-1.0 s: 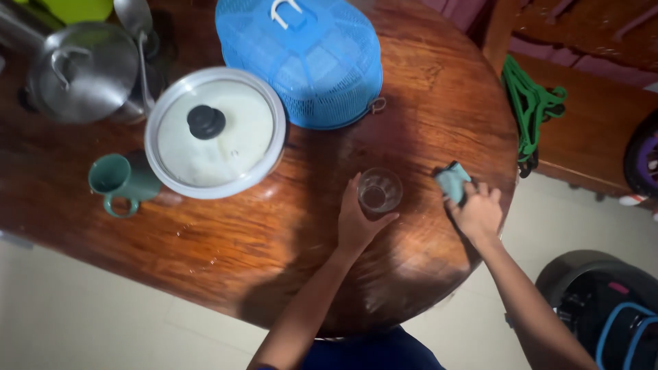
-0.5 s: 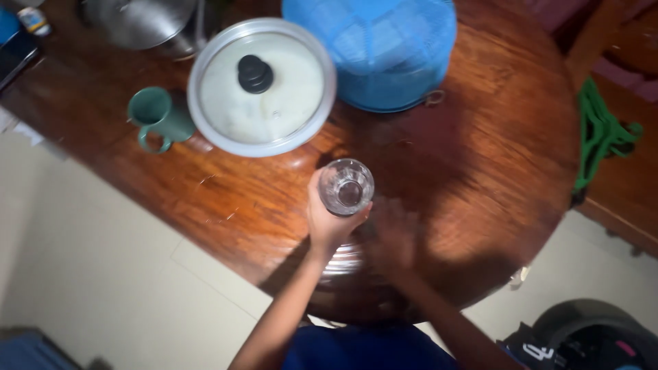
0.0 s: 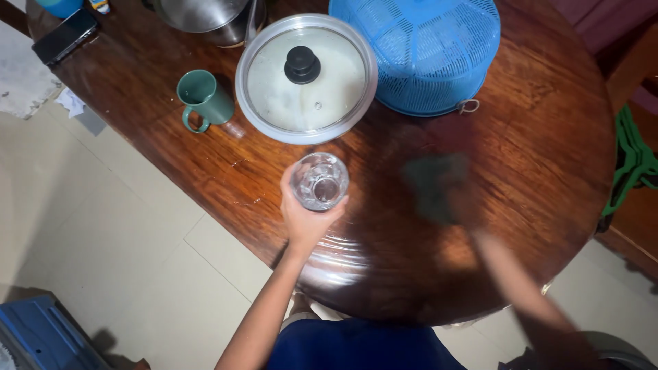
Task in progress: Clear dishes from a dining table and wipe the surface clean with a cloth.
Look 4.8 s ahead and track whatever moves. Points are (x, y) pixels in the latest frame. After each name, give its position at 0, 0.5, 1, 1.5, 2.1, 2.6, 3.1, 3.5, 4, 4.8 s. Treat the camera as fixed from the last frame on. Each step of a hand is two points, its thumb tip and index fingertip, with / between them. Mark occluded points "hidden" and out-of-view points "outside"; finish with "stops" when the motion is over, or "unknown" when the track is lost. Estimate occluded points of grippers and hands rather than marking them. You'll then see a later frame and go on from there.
clear drinking glass: (320, 182) (284, 199) (241, 222) (198, 232) (149, 205) (86, 215) (91, 190) (69, 143) (48, 107) (23, 71)
teal wiping cloth: (432, 187) (525, 154) (306, 175) (455, 182) (334, 187) (235, 156) (306, 185) (226, 168) (215, 111) (162, 43)
left hand: (350, 199)/(297, 162) (313, 210)/(260, 185) (276, 227)/(212, 211) (233, 239)/(170, 223) (179, 218)/(123, 192) (120, 225)/(59, 200) (116, 204)/(64, 176) (93, 154)/(45, 129) (73, 118)/(26, 94) (46, 84)/(4, 62)
right hand: (446, 185)/(450, 178) (507, 161)/(524, 143) (308, 185)/(313, 168) (448, 180)/(454, 191) (319, 194)/(329, 174) (230, 154)/(242, 152) (290, 195)/(301, 165) (221, 182)/(221, 152) (202, 103)/(219, 92) (147, 42)/(155, 33)

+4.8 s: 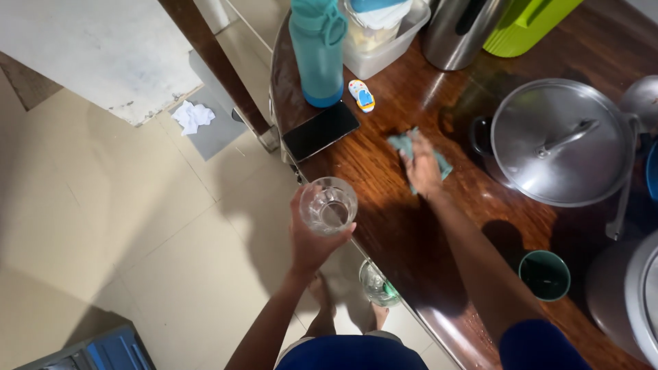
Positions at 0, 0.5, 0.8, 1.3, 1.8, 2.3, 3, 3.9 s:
clear drinking glass: (329, 206) (325, 217) (314, 226) (287, 221) (322, 231) (408, 266) (448, 278) (246, 286)
teal wiping cloth: (417, 156) (398, 226) (373, 213) (338, 191) (391, 259) (466, 321) (496, 302) (318, 279)
green mug: (542, 275) (542, 275) (542, 275) (542, 275) (542, 275) (542, 275) (529, 265) (290, 234)
left hand: (355, 228)/(308, 189) (352, 236)/(300, 200) (343, 245)/(288, 207) (313, 241)/(261, 203) (347, 254)/(300, 208) (426, 293)/(394, 243) (464, 307)/(439, 253) (280, 299)/(212, 276)
right hand: (402, 152)/(407, 142) (384, 234)/(389, 212) (357, 209)/(373, 193) (321, 196)/(321, 177) (374, 265)/(377, 251) (453, 319)/(471, 322) (492, 280)/(491, 279) (300, 284)/(303, 272)

